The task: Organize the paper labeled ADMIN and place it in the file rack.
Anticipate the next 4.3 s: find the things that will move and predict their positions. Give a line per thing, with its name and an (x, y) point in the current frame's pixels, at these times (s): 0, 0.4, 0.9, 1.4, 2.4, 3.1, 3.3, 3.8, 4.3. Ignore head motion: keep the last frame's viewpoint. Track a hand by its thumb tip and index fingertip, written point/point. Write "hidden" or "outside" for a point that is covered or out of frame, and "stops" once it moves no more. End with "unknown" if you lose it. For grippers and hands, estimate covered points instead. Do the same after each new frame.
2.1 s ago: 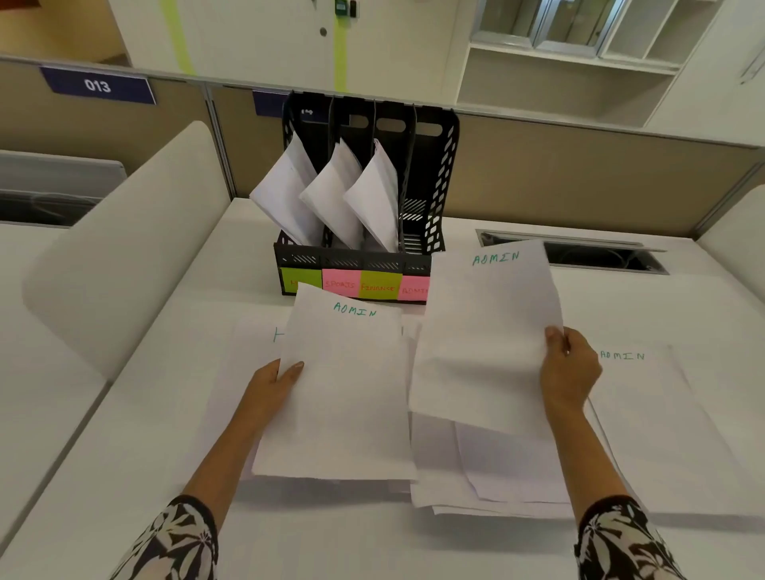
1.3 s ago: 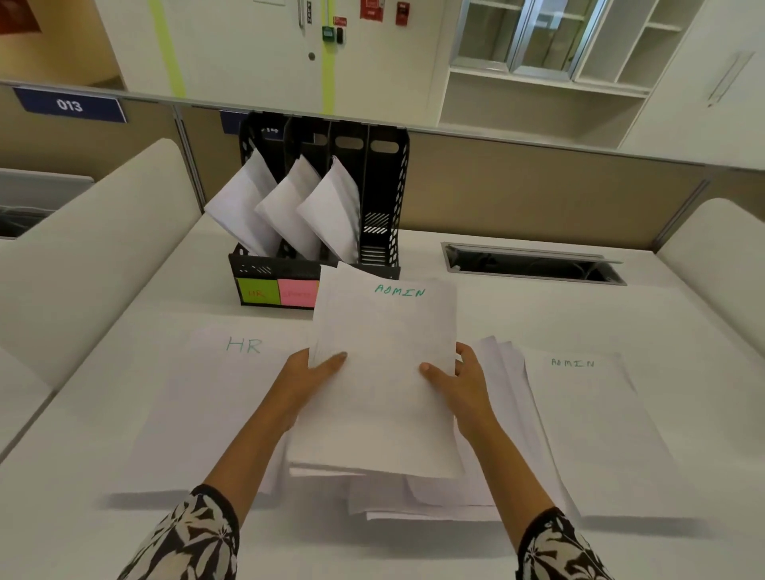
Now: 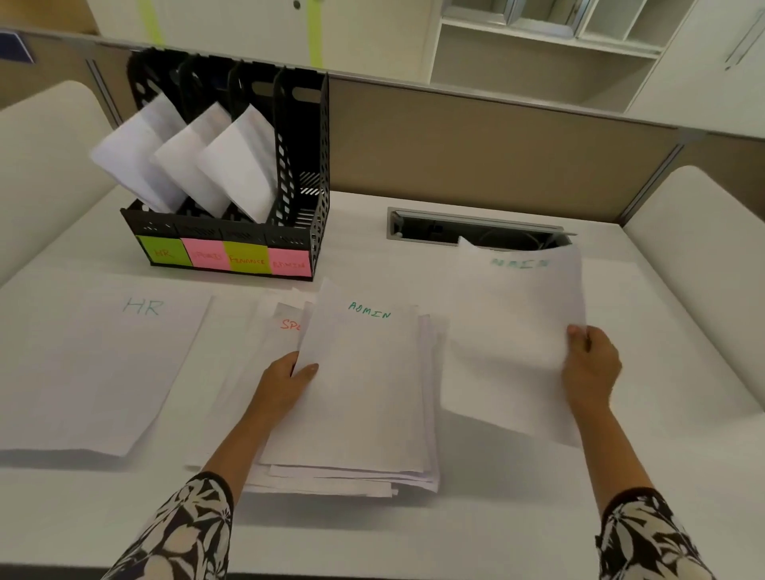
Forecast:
stack of ADMIN papers: (356, 390) (349, 387) (374, 382) (421, 396) (441, 401) (451, 403) (428, 392) (400, 399) (400, 391)
ADMIN sheet: (512, 338) (357, 376) (373, 375) (420, 392) (441, 397) (450, 398) (426, 388) (398, 395) (397, 386)
HR sheet: (305, 384) (305, 384) (305, 384) (305, 384) (315, 387) (314, 380) (314, 383) (450, 364) (450, 364)
SPORTS sheet: (261, 377) (261, 377) (261, 377) (261, 377) (261, 377) (261, 377) (261, 377) (271, 392) (309, 387)
left hand: (314, 364)/(313, 356) (298, 338)/(304, 345) (327, 358)/(336, 350) (276, 377)/(263, 346) (339, 358)/(329, 376) (334, 369)/(328, 362) (356, 377)/(348, 366) (263, 348)/(250, 337) (325, 350)/(315, 337)
right hand: (579, 329)/(568, 341) (420, 372)/(416, 365) (414, 360)/(417, 357) (460, 380)/(463, 373) (466, 384)/(466, 380) (487, 384)/(491, 375) (460, 377)/(463, 366) (438, 378)/(438, 371) (434, 373)/(435, 366)

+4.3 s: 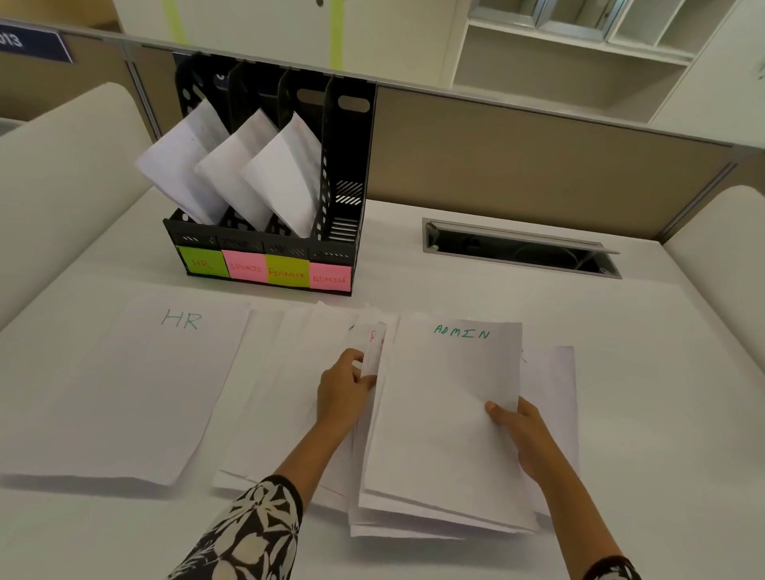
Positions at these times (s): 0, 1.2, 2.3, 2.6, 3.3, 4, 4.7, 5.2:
stack of ADMIN papers: (449, 419) (447, 420) (449, 418) (413, 423) (402, 428) (376, 411) (365, 394) (368, 389)
ADMIN sheet: hidden (317, 433) (355, 356) (412, 409) (402, 428) hidden hidden hidden
ADMIN sheet: hidden hidden (279, 472) (279, 472) (284, 406) (346, 396) (366, 391) (368, 386)
ADMIN sheet: hidden hidden hidden hidden hidden (232, 406) (254, 408) (218, 361)
SPORTS sheet: (368, 419) (426, 505) stops
FINANCE sheet: hidden (362, 410) (371, 516) stops
left hand: (374, 374)/(363, 359) (355, 377)/(351, 372) (301, 320)/(296, 333) (360, 371)/(349, 345) (271, 365)/(257, 361) (312, 352)/(303, 345) (260, 377)/(221, 365) (164, 328)/(162, 340)
right hand: (486, 402)/(487, 394) (488, 402)/(488, 392) (466, 385)/(465, 378) (480, 368)/(460, 379) (440, 423)/(447, 411) (423, 378)/(414, 380) (406, 391)/(406, 383) (408, 388)/(408, 379)

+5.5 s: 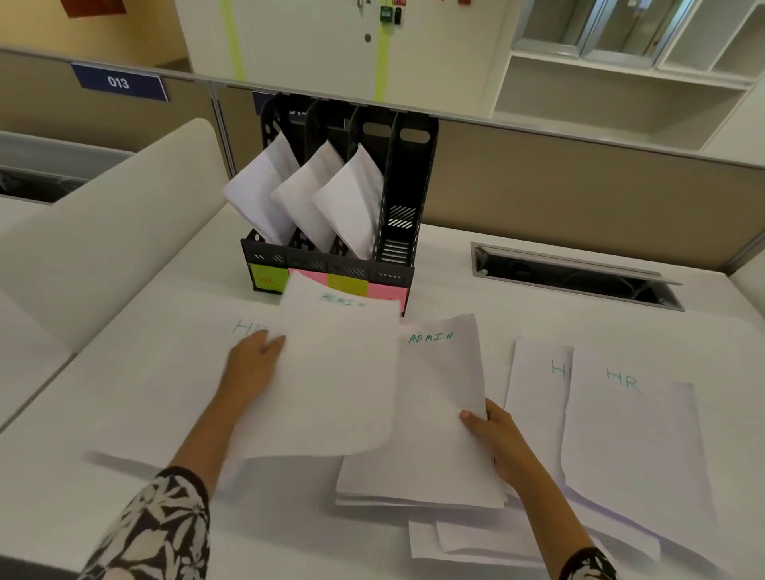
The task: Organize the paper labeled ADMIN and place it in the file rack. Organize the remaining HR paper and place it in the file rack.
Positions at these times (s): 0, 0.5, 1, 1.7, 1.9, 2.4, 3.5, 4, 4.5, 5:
stack of ADMIN papers: (428, 416) (403, 400) (416, 310) (417, 325) (426, 318) (446, 238) (401, 214) (389, 210) stops
ADMIN sheet: (325, 371) (403, 397) (417, 309) (422, 322) (431, 314) (432, 216) hidden hidden hidden hidden
HR sheet: (185, 389) (185, 389) (185, 389) (185, 389) (185, 389) (185, 389) (185, 389) (121, 335) (193, 380) (269, 381)
left hand: (280, 338)/(272, 346) (359, 356)/(349, 346) (391, 318)/(383, 288) (397, 324)/(392, 314) (397, 316)/(389, 307) (392, 263)/(385, 232) (348, 296)/(339, 246) (235, 335)/(224, 319) (243, 373)/(207, 351) (246, 352)/(239, 352)
right hand: (460, 409)/(458, 400) (446, 387)/(443, 383) (432, 345)/(449, 330) (446, 337)/(450, 336) (466, 318)/(466, 320) (501, 199)/(499, 221) (401, 229)/(406, 228) (319, 322)/(327, 304) (301, 389)/(317, 364) (362, 390)/(377, 361)

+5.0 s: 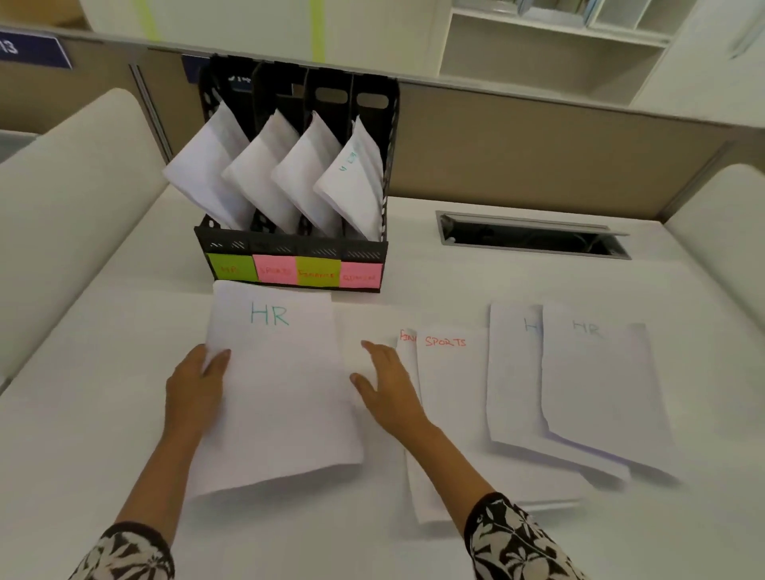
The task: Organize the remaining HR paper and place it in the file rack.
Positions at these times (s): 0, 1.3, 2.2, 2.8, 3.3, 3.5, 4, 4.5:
HR sheet: (277, 383) (437, 412) (440, 420) (439, 418) (443, 416) (443, 420) (437, 412) (329, 402)
HR sheet: (601, 385) (601, 385) (537, 397) (589, 318) (585, 286) (528, 314) (434, 401) (331, 392)
HR sheet: (518, 383) (548, 381) (438, 410) (434, 408) (439, 408) (436, 419) hidden hidden
SPORTS sheet: (466, 413) (466, 413) (466, 413) (466, 413) (466, 413) (466, 413) (466, 413) (493, 413)
left hand: (224, 351)/(215, 351) (396, 376)/(389, 365) (409, 383)/(395, 374) (410, 384)/(394, 372) (409, 384)/(392, 371) (408, 383)/(395, 373) (402, 382)/(391, 370) (302, 380)/(290, 373)
right hand: (355, 373)/(364, 342) (509, 397)/(511, 361) (555, 407)/(600, 403) (661, 340)/(649, 352) (636, 328)/(627, 344) (590, 338)/(589, 361) (496, 397)/(500, 383) (542, 394)/(549, 397)

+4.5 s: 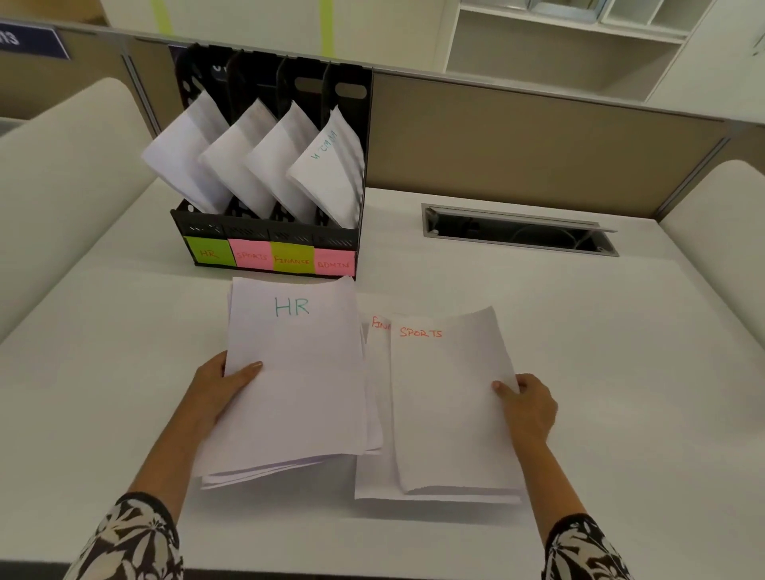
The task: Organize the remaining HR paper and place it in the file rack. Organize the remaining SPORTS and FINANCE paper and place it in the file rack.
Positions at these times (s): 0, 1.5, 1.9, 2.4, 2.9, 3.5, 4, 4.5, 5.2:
HR sheet: (289, 383) (348, 300) (263, 275) (102, 216) (35, 121) (161, 83) (207, 161) (184, 148) (179, 146)
HR sheet: (292, 373) (339, 299) (222, 263) hidden hidden hidden hidden hidden hidden
SPORTS sheet: (454, 401) (495, 367) (495, 367) (495, 367) (495, 367) (495, 367) (495, 367) (495, 367) (489, 417)
left hand: (260, 359)/(251, 353) (324, 305)/(326, 300) (208, 201)/(226, 210) (71, 140)/(73, 121) (21, 39)/(36, 30) outside (200, 113)/(198, 122) (149, 107)/(158, 89) (373, 356)/(358, 334)
right hand: (500, 382)/(508, 385) (383, 327)/(377, 329) (272, 283)/(292, 245) (116, 258)/(141, 213) (124, 131)/(145, 136) (218, 134)/(223, 119) (188, 129)/(185, 141) (267, 154)/(267, 152) (447, 388)/(466, 369)

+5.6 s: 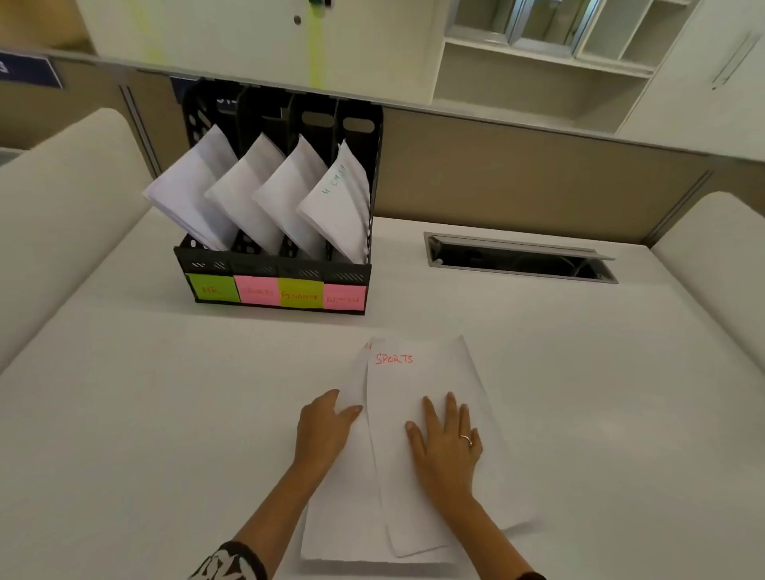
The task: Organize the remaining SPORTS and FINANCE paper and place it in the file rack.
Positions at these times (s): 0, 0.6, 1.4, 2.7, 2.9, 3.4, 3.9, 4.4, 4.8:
SPORTS sheet: (440, 442) (391, 418) (224, 289) (257, 160) (263, 174) (267, 157) (268, 170) (269, 142) (255, 161)
FINANCE sheet: (349, 466) (262, 431) (256, 347) stops
left hand: (358, 400)/(346, 399) (240, 390)/(205, 371) (178, 194)/(175, 201) (210, 12)/(185, 18) (237, 34)/(216, 46) (232, 1)/(211, 15) (217, 23)/(199, 39) (180, 28)/(162, 35) (195, 20)/(202, 43)
right hand: (413, 424)/(427, 399) (404, 388)/(417, 392) (212, 328)/(223, 300) (277, 155)/(281, 162) (284, 157)/(284, 168) (287, 157)/(280, 173) (254, 138)/(277, 125) (267, 170)/(268, 190) (279, 184)/(279, 182)

